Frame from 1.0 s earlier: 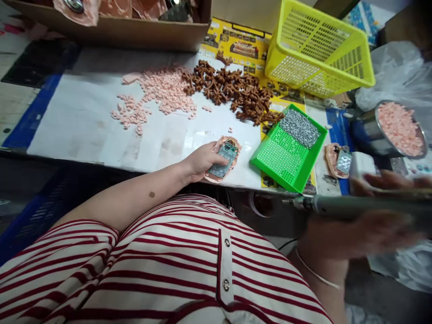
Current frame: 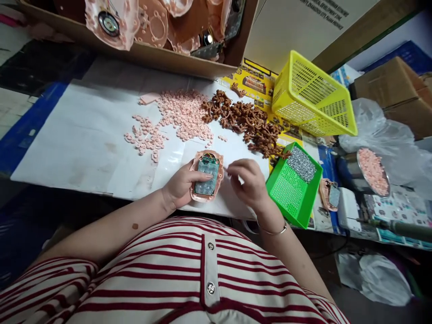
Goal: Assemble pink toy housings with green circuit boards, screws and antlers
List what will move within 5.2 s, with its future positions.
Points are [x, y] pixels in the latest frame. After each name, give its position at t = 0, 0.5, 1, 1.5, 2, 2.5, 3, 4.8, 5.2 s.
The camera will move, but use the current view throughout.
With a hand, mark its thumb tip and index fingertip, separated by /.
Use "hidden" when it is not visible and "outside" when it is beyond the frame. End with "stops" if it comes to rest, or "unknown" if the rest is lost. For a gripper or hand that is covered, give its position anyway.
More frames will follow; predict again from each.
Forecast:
pink toy housing with fitted circuit board: [207, 176] [207, 179] [210, 182] [214, 188] [212, 192] [214, 197] [213, 198] [52, 157] outside
brown plastic antler piece: [226, 169] [220, 184] [244, 170] [238, 165] [228, 171] [239, 178] [234, 179] [75, 106] outside
left hand: [215, 180]/[218, 166] [214, 180]/[217, 166] [217, 186]/[221, 169] [225, 196]/[229, 177] [224, 198]/[227, 182] [223, 206]/[230, 190] [222, 207]/[226, 193] [102, 141]/[90, 126] outside
right hand: [236, 171]/[227, 168] [234, 183]/[225, 181] [244, 177]/[246, 170] [242, 173]/[239, 166] [235, 176]/[236, 171] [245, 177]/[234, 165] [233, 180]/[230, 175] [227, 182]/[227, 178] [225, 178]/[225, 177]

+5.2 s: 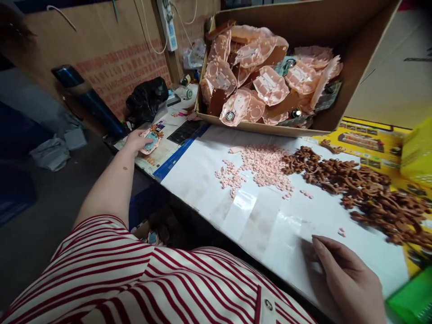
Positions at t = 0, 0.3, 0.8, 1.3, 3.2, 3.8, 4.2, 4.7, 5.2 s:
pink toy housing shell: [236, 107] [236, 107] [236, 107] [229, 97] [248, 39] [307, 184] [311, 198] [325, 216] [323, 221]
green circuit board: hidden hidden hidden hidden [282, 56] [311, 229] [327, 245] [338, 251] [334, 249]
small round black speaker: [230, 116] [230, 116] [230, 116] [222, 98] hidden [316, 169] [321, 186] [345, 211] [346, 209]
left hand: [154, 139]/[151, 136] [152, 136]/[149, 139] [235, 128]/[223, 100] [232, 99]/[221, 93] outside/[252, 16] [311, 154]/[319, 166] [317, 184]/[326, 187] [332, 210]/[336, 192] [336, 219]/[336, 201]
right hand: [312, 240]/[311, 239] [308, 237]/[304, 236] [306, 236]/[299, 234] [304, 238]/[292, 235] [312, 232]/[298, 232] [310, 206]/[289, 194] [373, 205]/[347, 200] [342, 218]/[344, 199] [342, 217]/[340, 211]

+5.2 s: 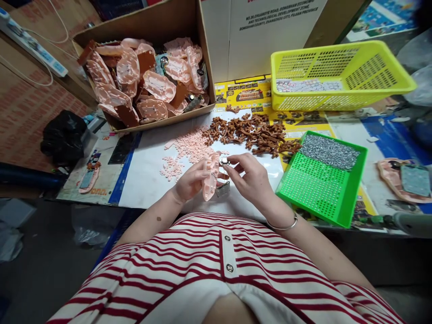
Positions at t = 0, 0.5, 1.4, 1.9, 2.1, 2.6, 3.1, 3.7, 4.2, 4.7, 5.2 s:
pink toy housing shell: [210, 176] [210, 180] [218, 185] [206, 177] [204, 180] [208, 192] [211, 193] [214, 194] stops
green circuit board: [223, 188] [227, 192] [226, 187] [226, 185] [232, 177] [225, 166] [227, 166] [226, 169] [228, 169] [230, 172] [232, 185]
small round black speaker: [224, 160] [224, 165] [219, 169] [202, 160] [202, 167] hidden hidden [214, 178] [215, 180] stops
left hand: [211, 172]/[223, 157] [207, 175]/[222, 167] [215, 175]/[224, 170] [210, 160]/[211, 159] [210, 167]/[210, 167] [209, 171]/[217, 175] [221, 184]/[220, 180] [216, 186]/[221, 179] [219, 189]/[223, 182] [220, 186]/[223, 183] [220, 189]/[221, 186]
right hand: [225, 166]/[225, 163] [225, 169]/[225, 165] [223, 171]/[218, 168] [224, 194]/[220, 178] [231, 187]/[230, 175] [227, 169]/[227, 149] [226, 167]/[226, 155] [226, 179]/[226, 156] [228, 179]/[228, 157] [233, 185]/[231, 160] [245, 192]/[233, 182]

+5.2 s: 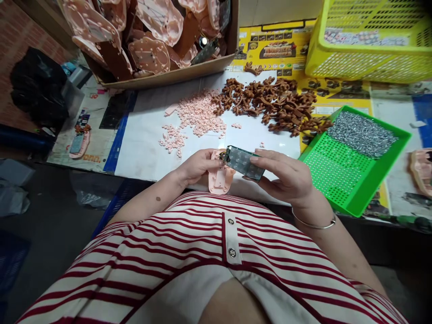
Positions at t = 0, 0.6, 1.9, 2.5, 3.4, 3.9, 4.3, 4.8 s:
pink toy housing shell: [220, 174] [222, 174] [222, 173] [222, 174] [220, 167] [220, 165] stops
green circuit board: [244, 163] [247, 155] [241, 150] [240, 151] [223, 167] stops
small round black speaker: [222, 157] [225, 158] [223, 156] [224, 158] [219, 149] stops
left hand: [228, 166]/[228, 162] [233, 168]/[232, 164] [228, 163]/[230, 160] [226, 165]/[231, 161] [225, 159]/[230, 150] [223, 156]/[227, 146] stops
right hand: [256, 172]/[247, 159] [247, 160]/[249, 150] [243, 151]/[240, 150] [245, 153]/[241, 153] [231, 180]/[225, 171] [231, 177]/[224, 173] stops

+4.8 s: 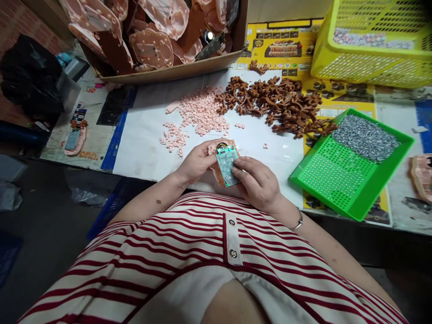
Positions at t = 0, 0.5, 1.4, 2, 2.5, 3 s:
right hand: [234, 178]/[227, 172] [231, 178]/[226, 170] [217, 184]/[220, 154] [214, 177]/[224, 150] [214, 176]/[223, 150] [232, 166]/[231, 144]

